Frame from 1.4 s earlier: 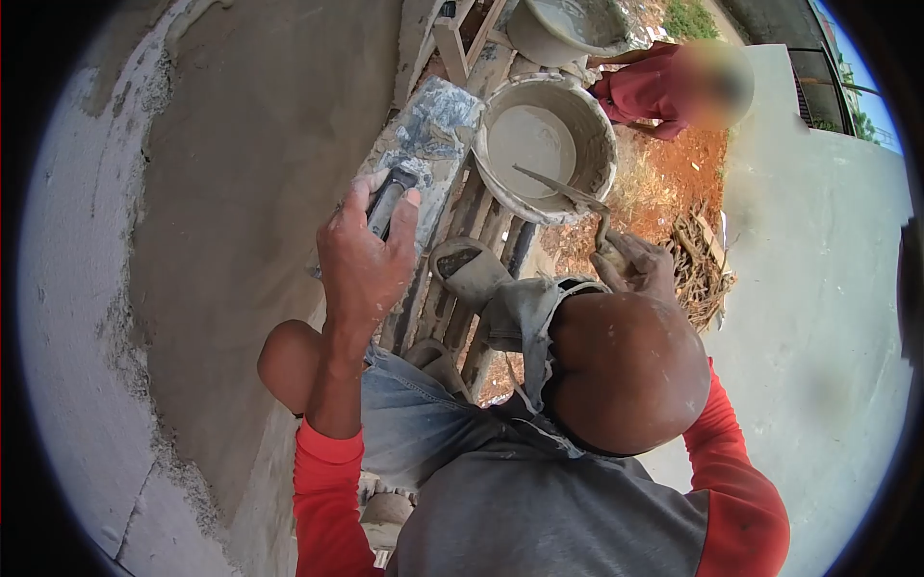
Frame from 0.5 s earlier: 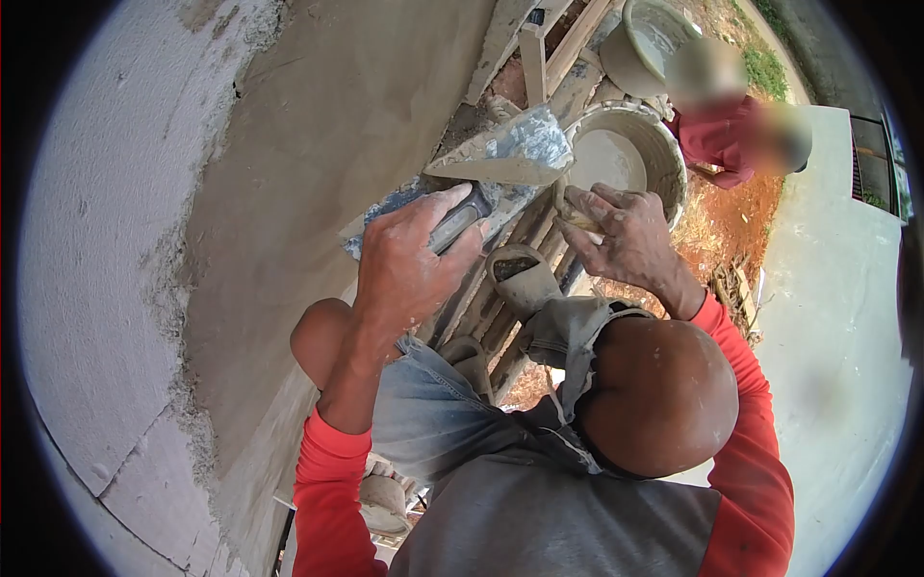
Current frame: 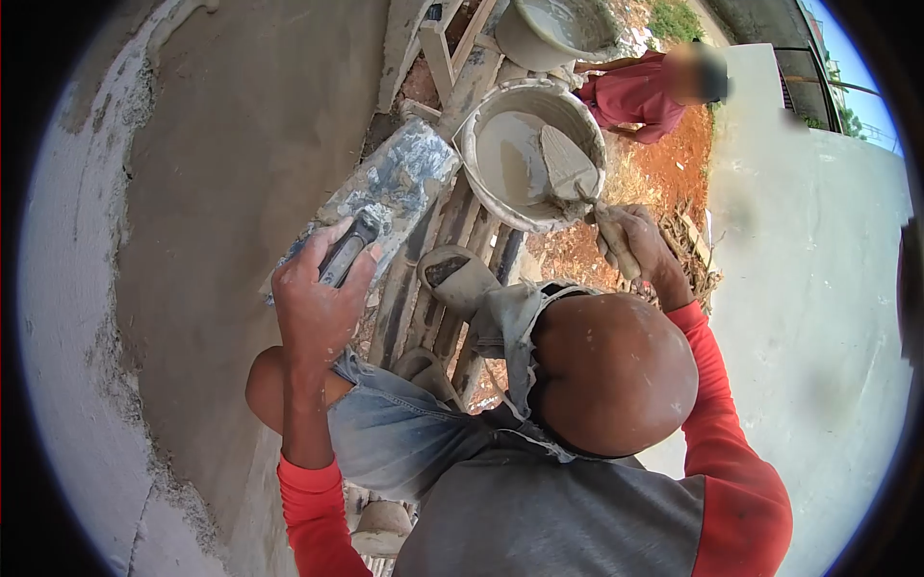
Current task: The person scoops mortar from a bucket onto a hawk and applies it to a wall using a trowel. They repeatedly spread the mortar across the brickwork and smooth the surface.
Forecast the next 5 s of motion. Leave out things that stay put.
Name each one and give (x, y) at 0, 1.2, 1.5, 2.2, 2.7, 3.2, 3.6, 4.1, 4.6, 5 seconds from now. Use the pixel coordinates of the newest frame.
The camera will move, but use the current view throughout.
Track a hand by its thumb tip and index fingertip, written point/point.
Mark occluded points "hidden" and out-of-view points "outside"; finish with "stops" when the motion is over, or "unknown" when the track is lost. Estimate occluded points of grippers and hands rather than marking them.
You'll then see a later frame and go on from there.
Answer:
rectangular steel plastering float with black handle: (368, 213) (351, 261) (389, 281) (389, 284) (334, 213) (364, 219) (341, 224) (357, 215) (344, 221) (363, 212)
pointed trowel with wooden handle: (580, 185) (502, 173) (462, 185) (422, 97) (610, 241) (515, 133) (619, 138) (556, 111) (575, 190) (567, 145)
left hand: (370, 251)/(349, 223) (372, 307)/(345, 270) (411, 322)/(389, 283) (411, 311)/(385, 285) (342, 236)/(317, 231) (346, 217)/(335, 213) (311, 225)/(312, 230) (320, 214)/(331, 228) (309, 220)/(323, 232) (324, 213)/(340, 233)
right hand: (602, 210)/(595, 234) (581, 159)/(533, 128) (534, 163)/(483, 145) (489, 137)/(469, 100) (626, 272)/(626, 284) (545, 191)/(548, 165) (656, 174)/(657, 170) (584, 121)/(575, 103) (583, 180)/(600, 183) (571, 140)/(580, 131)

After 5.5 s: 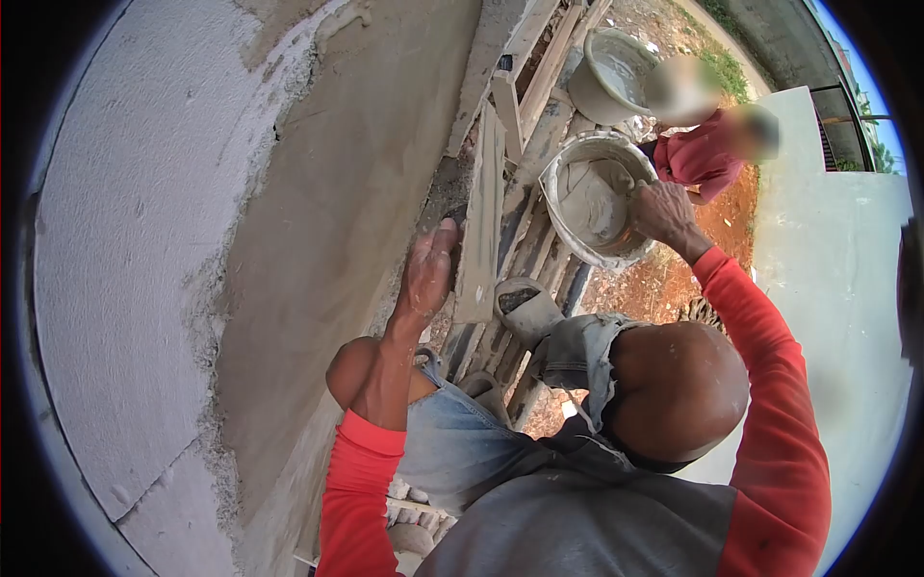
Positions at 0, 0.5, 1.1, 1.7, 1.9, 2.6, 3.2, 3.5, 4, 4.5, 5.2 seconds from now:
rectangular steel plastering float with black handle: (481, 213) (483, 204) (586, 199) (623, 177) (613, 178) (584, 187) (600, 187) (535, 192) (509, 209) (350, 194) hidden
pointed trowel with wooden handle: (630, 202) (608, 245) (660, 204) (661, 197) (650, 195) (664, 167) (647, 206) (652, 211) (641, 178) stops
left hand: (446, 222)/(465, 242) (452, 220)/(477, 228) (570, 230)/(579, 222) (618, 210)/(623, 195) (610, 205)/(618, 191) (566, 218)/(568, 200) (564, 218)/(576, 202) (495, 235)/(513, 211) (451, 243)/(479, 212) (295, 284)/(351, 228) (54, 344)/(94, 271)
right hand: (641, 208)/(647, 202) (624, 234)/(633, 239) (695, 232)/(691, 264) (713, 225)/(700, 233) (709, 226)/(700, 235) (688, 223)/(679, 218) (644, 241)/(654, 234) (687, 251)/(688, 243) (588, 207)/(558, 197) (408, 170)/(361, 162) unknown

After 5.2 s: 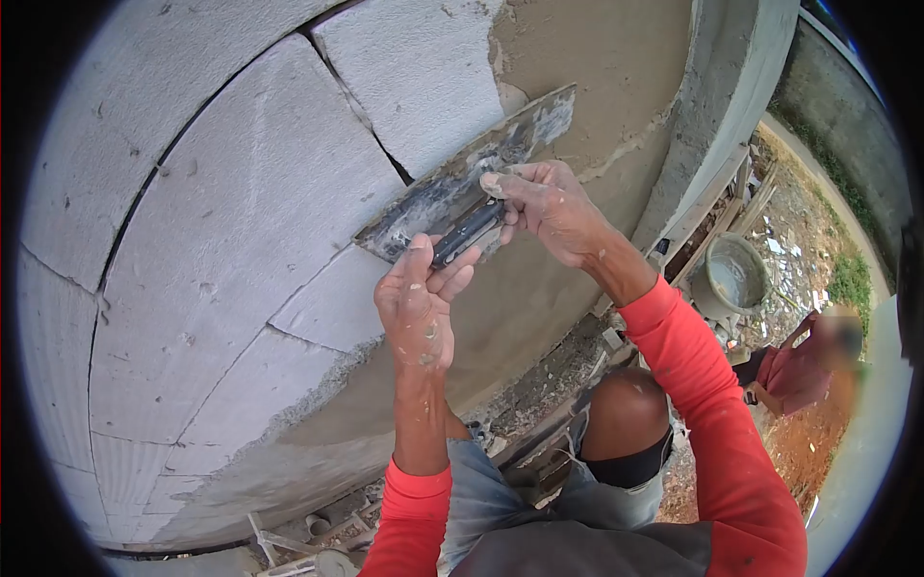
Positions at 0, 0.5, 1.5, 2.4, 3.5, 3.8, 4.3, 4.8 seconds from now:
rectangular steel plastering float with black handle: (469, 173) (233, 51) (514, 169) (569, 176) (586, 310) (579, 315) (573, 322) (631, 329)
pointed trowel with wooden handle: (715, 362) (715, 362) (715, 362) hidden (697, 367) (696, 386) (679, 406) (729, 369)
left hand: (418, 242)/(438, 239) (241, 70)/(273, 51) (476, 220)/(491, 228) (527, 225)/(531, 214) (551, 326)/(549, 313) (550, 335)/(547, 319) (541, 344)/(538, 327) (585, 348)/(595, 327)
right hand: (490, 182)/(486, 194) outside (535, 170)/(532, 195) (701, 188)/(691, 215) (707, 376)/(711, 369) (699, 387)/(704, 384) (685, 407)/(697, 418) (743, 395)/(749, 407)

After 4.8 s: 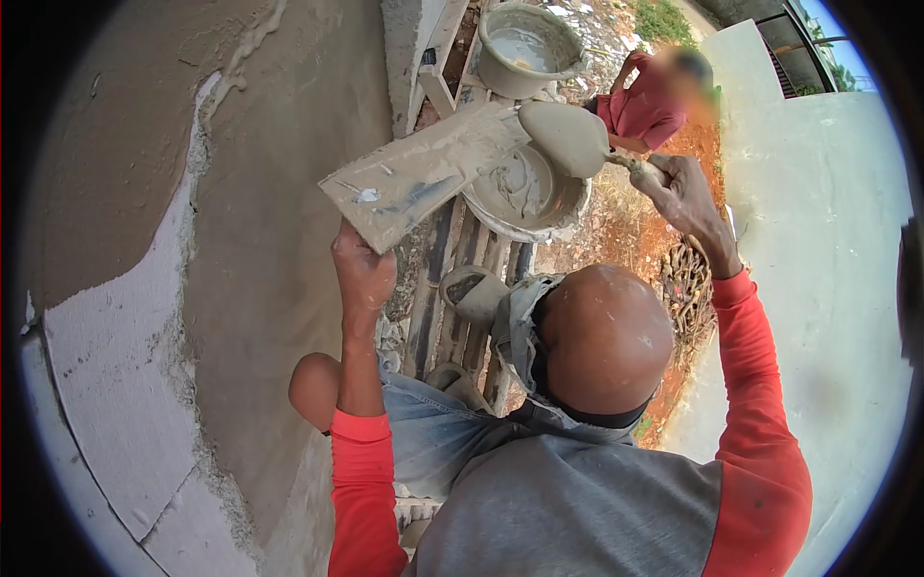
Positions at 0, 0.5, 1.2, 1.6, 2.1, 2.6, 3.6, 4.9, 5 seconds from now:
rectangular steel plastering float with black handle: (426, 173) (447, 142) (370, 139) (299, 193) (136, 271) hidden hidden hidden hidden
pointed trowel with wooden handle: (589, 149) (564, 82) (580, 166) hidden hidden hidden hidden hidden hidden
left hand: (383, 236)/(378, 204) (434, 205)/(404, 167) (352, 239)/(329, 208) (305, 323)/(247, 329) (168, 391)/(172, 354) unknown
right hand: (633, 178)/(645, 187) (645, 130)/(655, 93) (614, 207)/(627, 191) (449, 180)/(446, 177) (151, 298)/(168, 303) unknown

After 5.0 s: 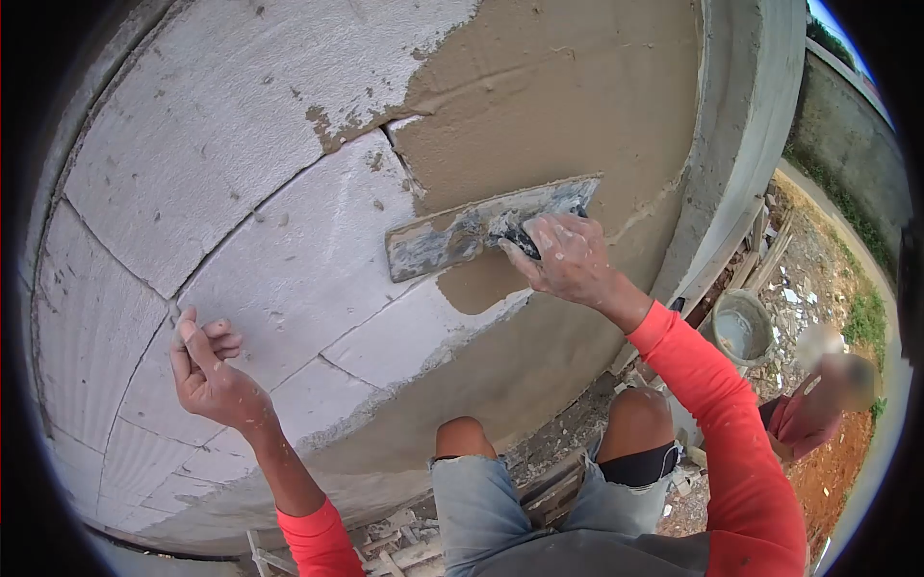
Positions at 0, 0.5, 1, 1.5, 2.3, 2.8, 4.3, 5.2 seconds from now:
rectangular steel plastering float with black handle: (494, 226) (627, 74) (650, 210) (638, 327) (631, 315) (609, 310) (635, 273) (597, 265)
left hand: (191, 326)/(191, 308) (104, 300)/(89, 302) (116, 297)/(94, 292) (117, 325)/(88, 321) (293, 481)/(296, 482) (427, 532)/(444, 522) (328, 372)/(331, 359) (157, 275)/(124, 264)
right hand: (517, 240)/(537, 226) (628, 66)/(635, 79) (691, 164)/(683, 181) (655, 321)/(635, 317) (649, 308)/(636, 312) (621, 305)/(611, 317) (647, 271)/(641, 282) (608, 276)/(599, 296)

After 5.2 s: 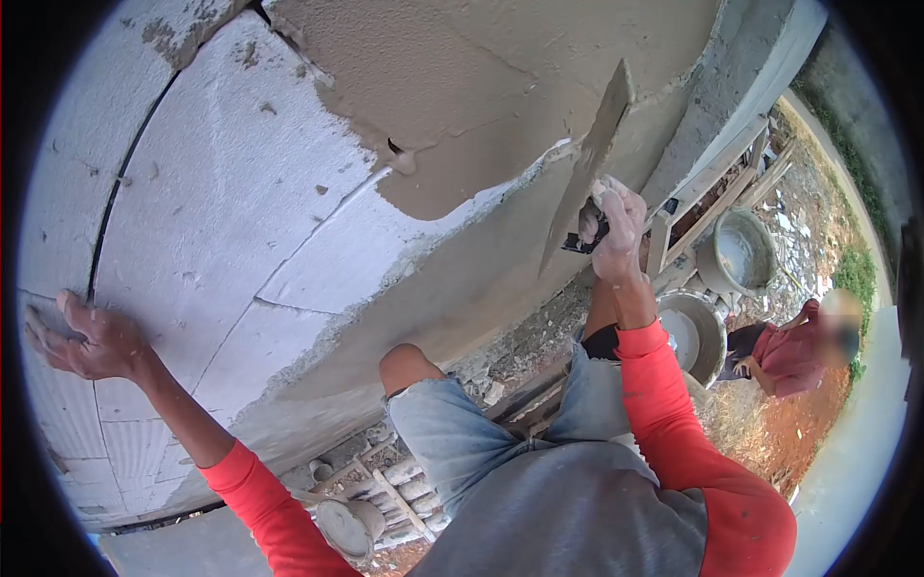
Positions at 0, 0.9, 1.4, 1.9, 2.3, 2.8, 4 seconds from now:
rectangular steel plastering float with black handle: (585, 166) hidden hidden hidden hidden (424, 66) (550, 89)

